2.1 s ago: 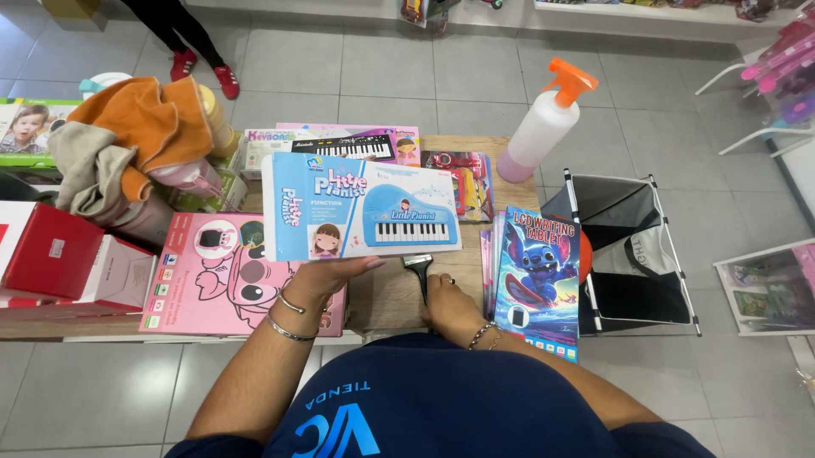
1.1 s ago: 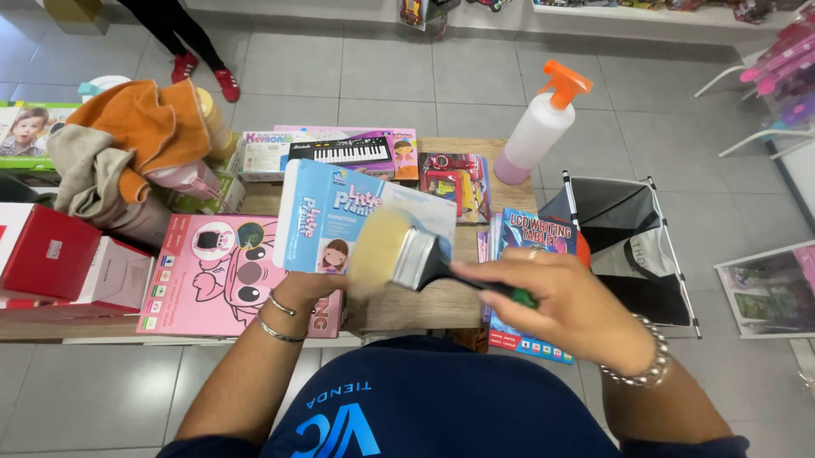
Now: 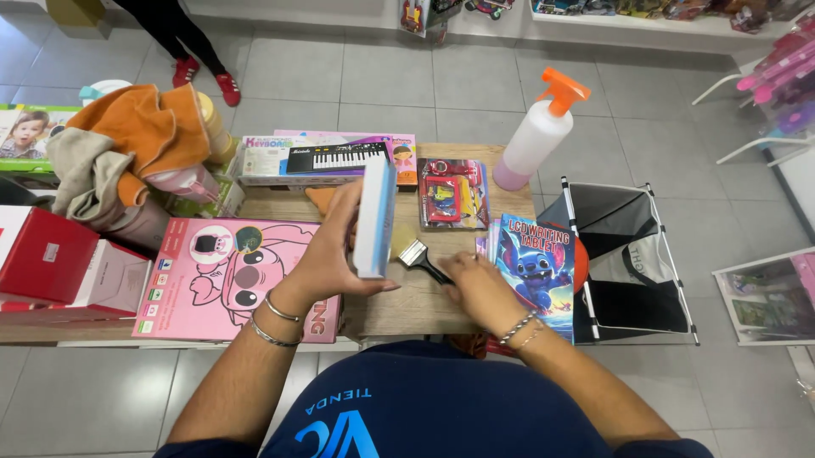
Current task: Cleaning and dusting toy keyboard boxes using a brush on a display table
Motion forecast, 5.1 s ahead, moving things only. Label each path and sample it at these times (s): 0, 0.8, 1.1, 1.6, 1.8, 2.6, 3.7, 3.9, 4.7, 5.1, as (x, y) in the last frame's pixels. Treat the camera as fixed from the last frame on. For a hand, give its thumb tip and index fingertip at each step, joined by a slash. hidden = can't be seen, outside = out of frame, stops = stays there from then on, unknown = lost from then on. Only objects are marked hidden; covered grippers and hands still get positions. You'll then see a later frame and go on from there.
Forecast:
blue Little Pianist box: (374, 219) (404, 233) (397, 220) (390, 215) (392, 215) (395, 208) (394, 244) (389, 270) stops
blue toy piano in plastic wrap: hidden hidden hidden hidden hidden (514, 194) (469, 220) (433, 209) (427, 212) (426, 189)
left hand: (396, 299)/(374, 179) (415, 268)/(390, 188) (421, 253)/(383, 182) (400, 240)/(394, 181) (403, 240)/(399, 181) (406, 244)/(396, 170) (396, 223)/(357, 192) (412, 242)/(415, 237) (383, 222)/(385, 200) (360, 185)/(380, 175)
right hand: (448, 289)/(440, 265) (444, 253)/(454, 247) (433, 246)/(444, 228) (433, 243)/(434, 219) (433, 245)/(437, 217) (553, 204)/(562, 183) (513, 244)/(510, 252) (462, 253)/(458, 257) (492, 192)/(485, 178) (494, 185)/(490, 181)

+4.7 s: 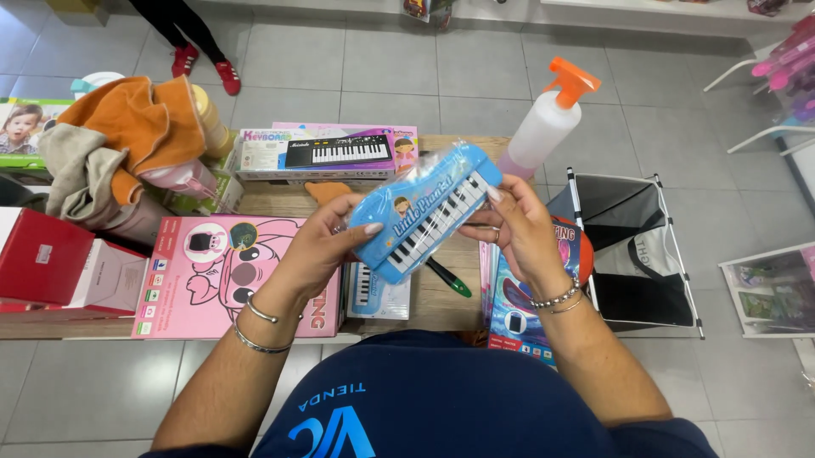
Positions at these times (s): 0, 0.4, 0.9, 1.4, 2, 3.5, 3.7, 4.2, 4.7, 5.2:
paintbrush with black and green handle: (441, 271) (441, 271) (441, 271) (432, 268) (409, 276) (546, 196) (423, 278) (443, 277) (557, 241) (547, 231)
blue toy piano in plastic wrap: (424, 214) (423, 189) (415, 189) (404, 188) (419, 193) (393, 205) (414, 194) (416, 191) (390, 196) (392, 207)
left hand: (378, 225)/(381, 201) (354, 186)/(375, 175) (335, 183)/(342, 167) (326, 179)/(334, 163) (346, 197)/(350, 179) (331, 212)/(330, 193) (344, 203)/(348, 192) (335, 193)/(338, 176) (319, 205)/(319, 189) (358, 219)/(334, 199)
right hand: (491, 192)/(485, 177) (494, 185)/(489, 181) (449, 252)/(452, 235) (433, 302)/(435, 276) (436, 293)/(426, 272) (537, 182)/(526, 180) (415, 278)/(411, 268) (433, 278)/(432, 269) (533, 214)/(528, 208) (532, 201)/(527, 196)

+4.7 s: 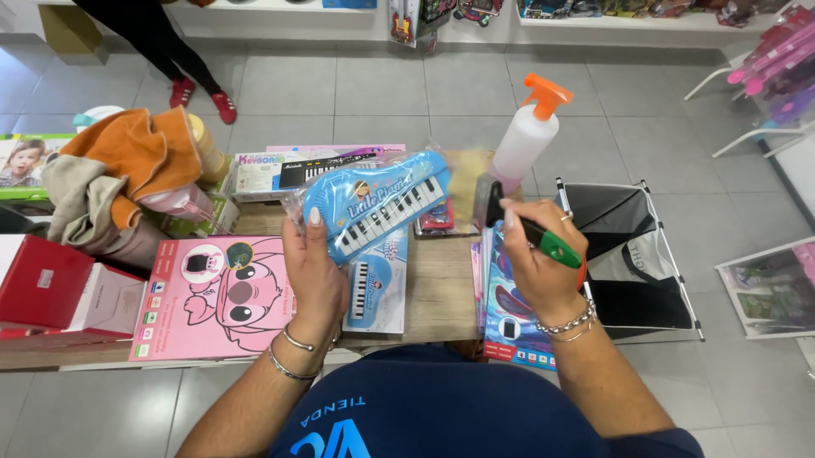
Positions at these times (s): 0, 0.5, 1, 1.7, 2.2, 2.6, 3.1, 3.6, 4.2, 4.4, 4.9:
paintbrush with black and green handle: (509, 216) (502, 205) (504, 208) (528, 155) (430, 292) (444, 305) stops
blue toy piano in plastic wrap: (377, 204) (379, 213) (383, 217) (392, 252) (357, 229) (367, 234) (399, 242) (398, 264) (426, 268) (425, 270) (475, 236)
left hand: (309, 214)/(309, 200) (346, 225)/(323, 209) (387, 260)/(396, 253) (364, 288)/(370, 267) (306, 232)/(289, 219) (323, 234)/(308, 220) (362, 247)/(302, 189) (395, 278)/(389, 245) (423, 277)/(423, 239) (431, 276)/(447, 227) (425, 248)/(403, 194)
right hand: (510, 211)/(506, 206) (507, 199)/(503, 194) (534, 198)/(522, 195) (531, 150)/(527, 145) (435, 303)/(425, 297) (446, 255)/(445, 232) (434, 263)/(434, 232) (491, 215)/(515, 159) (449, 258)/(432, 236) (450, 262)/(430, 237) (508, 223)/(506, 200)

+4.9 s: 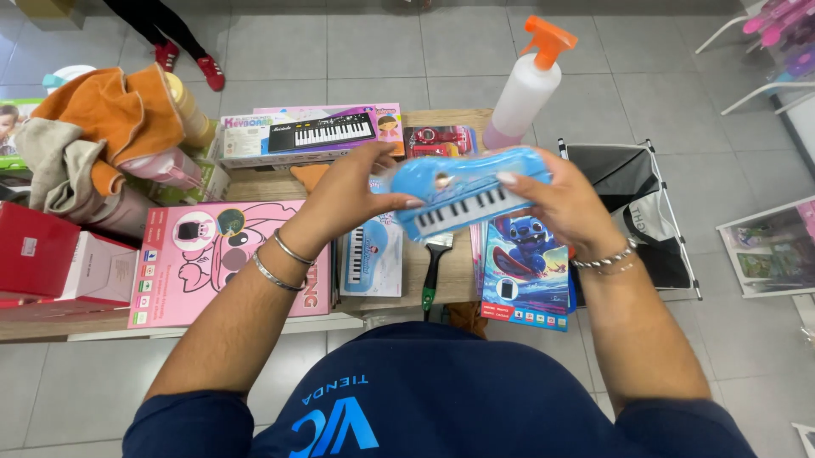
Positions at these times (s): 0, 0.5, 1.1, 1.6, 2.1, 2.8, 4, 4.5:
blue Little Pianist box: (371, 248) (373, 239) (384, 245) (399, 229) (404, 228) (404, 239) (387, 225) (384, 219)
blue toy piano in plastic wrap: (469, 192) (522, 205) (513, 201) (543, 181) (537, 181) (461, 227) (385, 212) (386, 205)
left hand: (416, 205)/(393, 150) (386, 213)/(354, 175) (400, 206)/(376, 181) (400, 200)/(398, 170) (374, 224)/(382, 229) (377, 227)/(377, 227) (361, 229)/(348, 231) (358, 225)/(344, 226)
right hand: (503, 177)/(502, 154) (568, 207)/(565, 198) (554, 207)/(555, 198) (592, 196)/(594, 184) (594, 216)/(604, 174) (509, 251)/(488, 217) (393, 226)/(383, 202) (396, 215)/(382, 195)

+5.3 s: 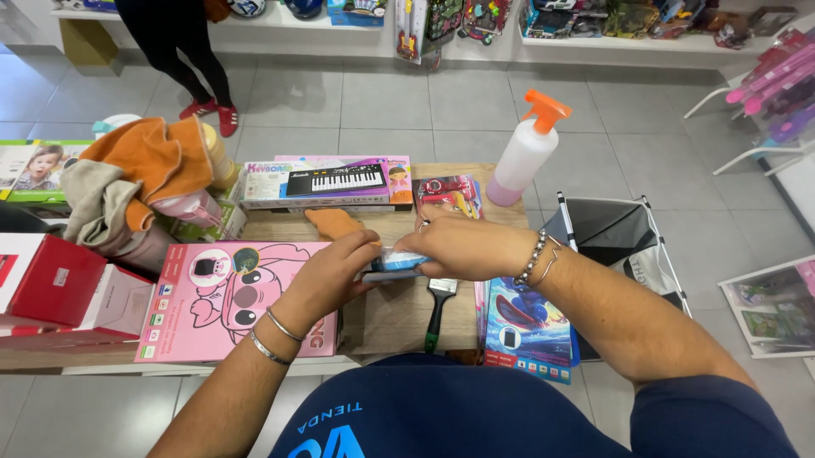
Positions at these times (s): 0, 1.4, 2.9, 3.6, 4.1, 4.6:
blue Little Pianist box: (395, 270) (397, 246) (391, 245) (391, 236) stops
blue toy piano in plastic wrap: (400, 260) (400, 232) hidden hidden hidden hidden
left hand: (374, 281)/(383, 250) (364, 249)/(378, 244) (374, 256)/(366, 241) (377, 246)/(355, 212) (384, 242)/(381, 223) (382, 242)/(378, 217)
right hand: (418, 276)/(412, 265) (411, 240)/(408, 228) (413, 256)/(409, 236) (415, 233)/(412, 224) (419, 227)/(416, 219) (412, 221)/(416, 206)

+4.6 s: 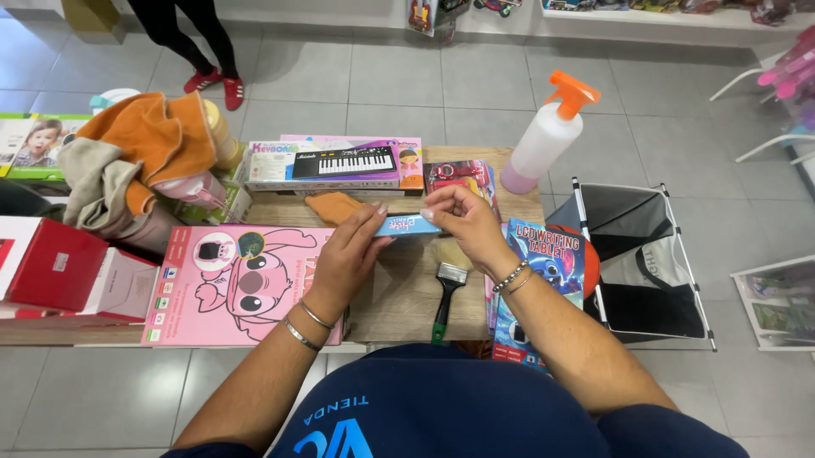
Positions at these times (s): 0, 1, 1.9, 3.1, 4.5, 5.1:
blue Little Pianist box: (405, 226) (395, 223) (407, 224) (398, 256) (556, 270) (577, 272)
paintbrush with black and green handle: (448, 288) (449, 293) (412, 272) (438, 272) stops
white and purple keyboard box: (323, 165) (323, 165) (323, 165) (323, 165) (326, 160) (411, 188)
left hand: (390, 234)/(387, 209) (395, 218)/(356, 203) (358, 225)/(355, 211) (337, 253)/(337, 248) (333, 190)/(334, 139) (394, 216)/(409, 147)
right hand: (423, 213)/(427, 196) (443, 276)/(440, 244) (425, 300)/(421, 292) (470, 319)/(472, 274) (531, 312)/(602, 293) (486, 270)/(524, 218)

